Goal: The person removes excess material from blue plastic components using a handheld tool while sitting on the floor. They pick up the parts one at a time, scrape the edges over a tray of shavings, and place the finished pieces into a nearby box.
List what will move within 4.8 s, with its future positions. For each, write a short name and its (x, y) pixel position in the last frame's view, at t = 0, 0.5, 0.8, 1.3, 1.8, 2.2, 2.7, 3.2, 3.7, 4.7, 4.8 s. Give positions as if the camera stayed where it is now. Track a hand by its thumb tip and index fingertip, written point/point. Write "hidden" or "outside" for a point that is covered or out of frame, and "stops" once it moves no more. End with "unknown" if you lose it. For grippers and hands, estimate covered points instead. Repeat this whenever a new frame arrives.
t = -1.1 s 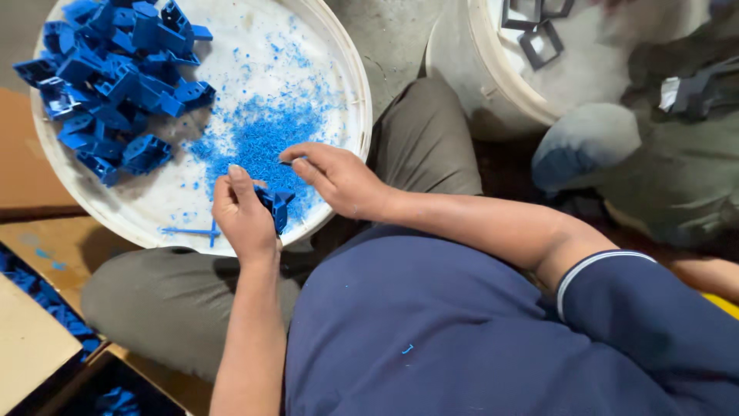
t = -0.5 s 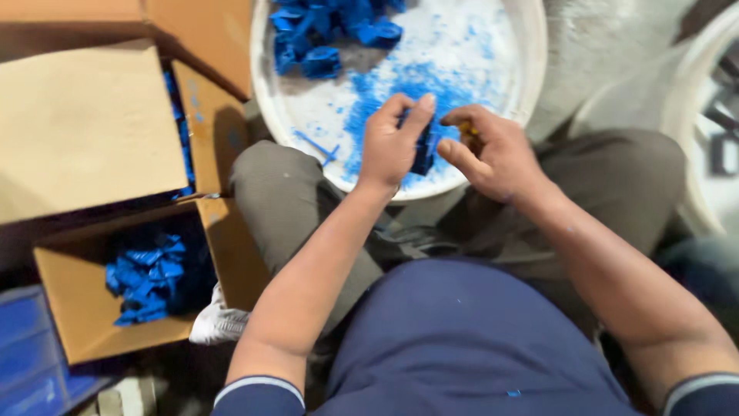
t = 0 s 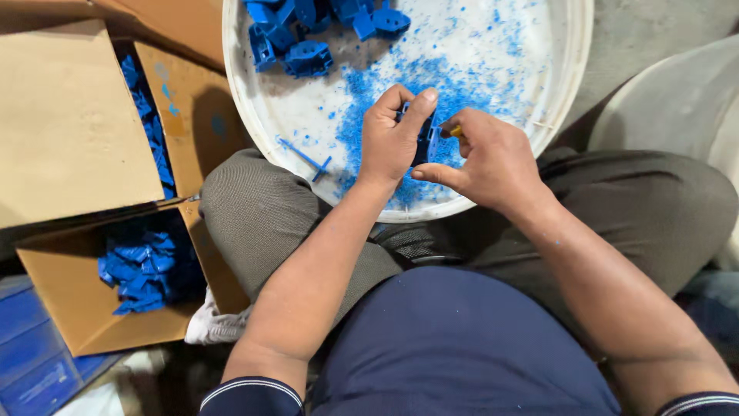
blue plastic component: (425, 136) (425, 135) (425, 139) (424, 138) (422, 139) (422, 140) (422, 140) (418, 137) (425, 124) stops
yellow-handled trimming knife: (457, 132) (452, 137) (446, 140) (443, 150) (444, 150) (444, 152) (444, 153) (443, 156) (457, 138) (458, 144) (458, 145)
left hand: (430, 95)/(421, 119) (433, 97)/(423, 121) (432, 95)/(420, 121) (429, 95)/(419, 120) (428, 94)/(418, 122) (429, 95)/(417, 123) (425, 94)/(416, 121) (419, 91)/(412, 120) (396, 88)/(409, 108) stops
right hand: (416, 180)/(448, 134) (416, 179)/(447, 138) (412, 181)/(446, 140) (409, 175)/(447, 151) (409, 175)/(444, 151) (409, 175)/(452, 162) (408, 174)/(446, 152) (408, 174)/(450, 161) (425, 151)/(456, 153) (428, 144)/(459, 157) (430, 145)/(458, 154)

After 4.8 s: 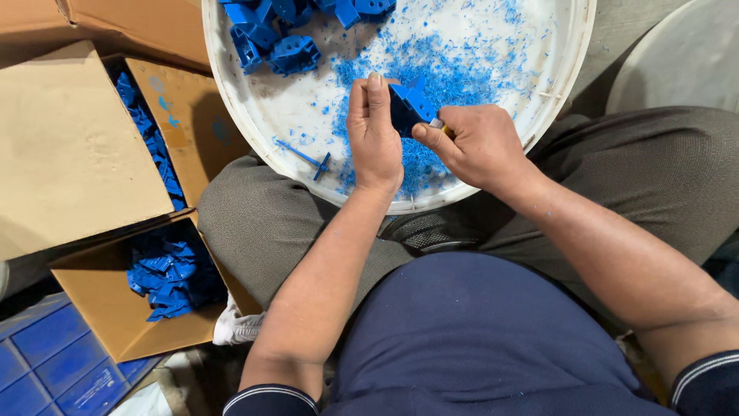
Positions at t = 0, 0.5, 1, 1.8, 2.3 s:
blue plastic component: (410, 107) (423, 128) (407, 127) (409, 121) (403, 125)
yellow-handled trimming knife: (446, 129) (445, 109) (448, 130) (436, 129) (433, 142)
left hand: (374, 81)/(390, 98) (413, 83)/(412, 110) (401, 78)/(404, 105) (394, 75)/(399, 105) (396, 76)/(395, 105)
right hand: (416, 133)/(448, 139) (441, 97)/(452, 99) (429, 137)/(440, 138) (405, 158)/(434, 130) (402, 165)/(443, 151)

